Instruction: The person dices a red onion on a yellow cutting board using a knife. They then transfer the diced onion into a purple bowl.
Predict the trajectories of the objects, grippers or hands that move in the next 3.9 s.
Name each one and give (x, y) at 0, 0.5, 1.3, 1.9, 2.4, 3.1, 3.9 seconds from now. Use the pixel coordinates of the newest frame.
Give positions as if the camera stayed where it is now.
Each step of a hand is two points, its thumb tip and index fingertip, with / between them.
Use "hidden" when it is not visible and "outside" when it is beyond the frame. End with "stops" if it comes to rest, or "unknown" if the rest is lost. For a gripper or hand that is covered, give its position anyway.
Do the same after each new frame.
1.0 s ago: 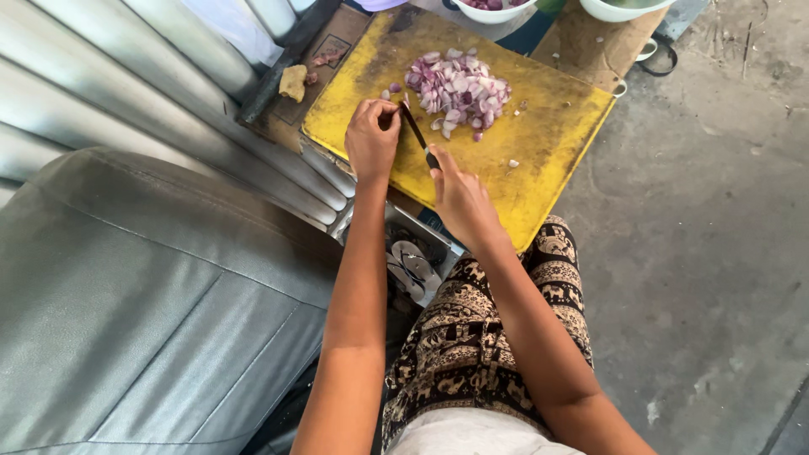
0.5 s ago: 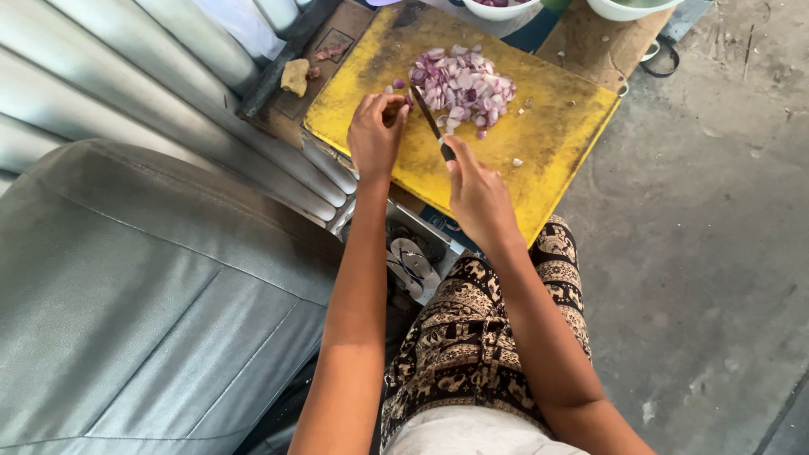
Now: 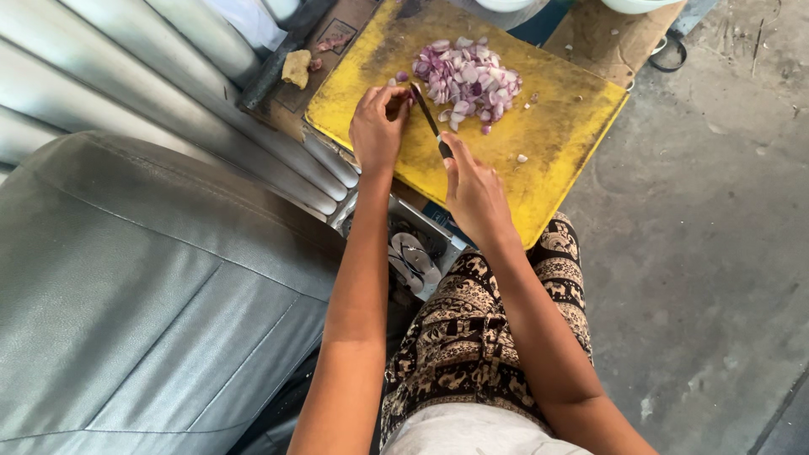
black-handled knife: (434, 125) (431, 125) (429, 122) (435, 131) (434, 127) (442, 128) (564, 73)
left hand: (408, 100)/(401, 91) (407, 100)/(401, 95) (406, 100)/(402, 97) (410, 96)/(402, 99) (401, 88)/(400, 84) (384, 92)/(361, 56) (410, 93)/(387, 74)
right hand: (450, 162)/(446, 132) (448, 161)/(445, 133) (440, 155)/(440, 126) (450, 165)/(449, 143) (456, 168)/(452, 144) (455, 170)/(458, 133) (558, 134)/(582, 94)

